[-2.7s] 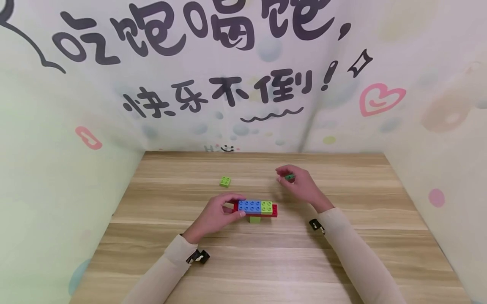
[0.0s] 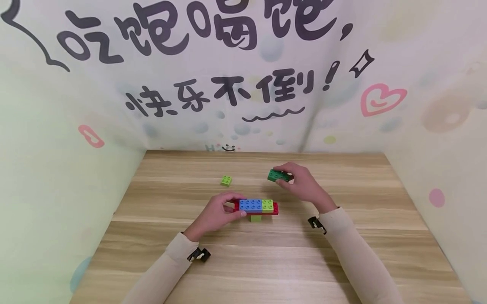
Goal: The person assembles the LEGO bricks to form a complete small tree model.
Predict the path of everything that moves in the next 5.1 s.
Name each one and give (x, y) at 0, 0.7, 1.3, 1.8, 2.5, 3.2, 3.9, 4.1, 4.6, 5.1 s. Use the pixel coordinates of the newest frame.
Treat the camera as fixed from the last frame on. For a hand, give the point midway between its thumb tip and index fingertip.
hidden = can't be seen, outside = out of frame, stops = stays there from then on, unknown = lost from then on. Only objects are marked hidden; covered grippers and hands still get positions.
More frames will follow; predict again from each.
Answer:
dark green rectangular LEGO brick: (279, 176) (264, 188) (258, 201) stops
left hand: (246, 206) (246, 206) (246, 205) (246, 205) (246, 206) (249, 203) (249, 202) (245, 200) (233, 182) (229, 178)
right hand: (274, 176) (259, 190) (253, 201) (252, 203) (250, 205) (252, 206) (254, 204) (260, 205) stops

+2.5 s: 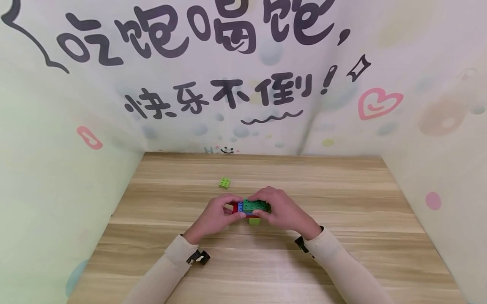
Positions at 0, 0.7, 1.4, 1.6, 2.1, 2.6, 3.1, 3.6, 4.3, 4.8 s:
small lime green square LEGO brick: (224, 182) (224, 182) (224, 182) (224, 182) (224, 182) (224, 182) (225, 182) (227, 183) (231, 183) (246, 189)
left hand: (245, 208) (248, 205) (247, 204) (244, 202) (232, 184) (228, 180) (226, 183) (226, 184) (233, 184) (248, 190)
right hand: (249, 208) (250, 208) (253, 206) (258, 207) stops

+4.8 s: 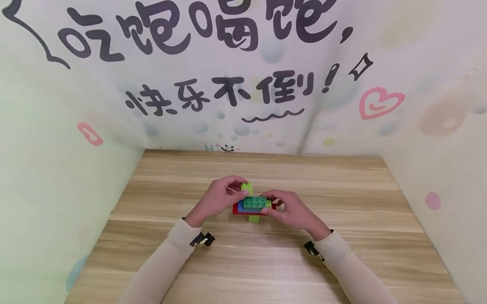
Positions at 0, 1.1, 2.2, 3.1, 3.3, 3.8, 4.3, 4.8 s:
dark green rectangular LEGO brick: (255, 203) (262, 203) (262, 203) (255, 205) (254, 205) (254, 205) (257, 202) (258, 192)
small lime green square LEGO brick: (247, 187) (255, 198) (255, 200) (255, 199) (255, 199) (254, 199) (258, 194) (259, 184)
left hand: (248, 188) (256, 199) (256, 200) (245, 203) (244, 203) (244, 204) (246, 206) (247, 199)

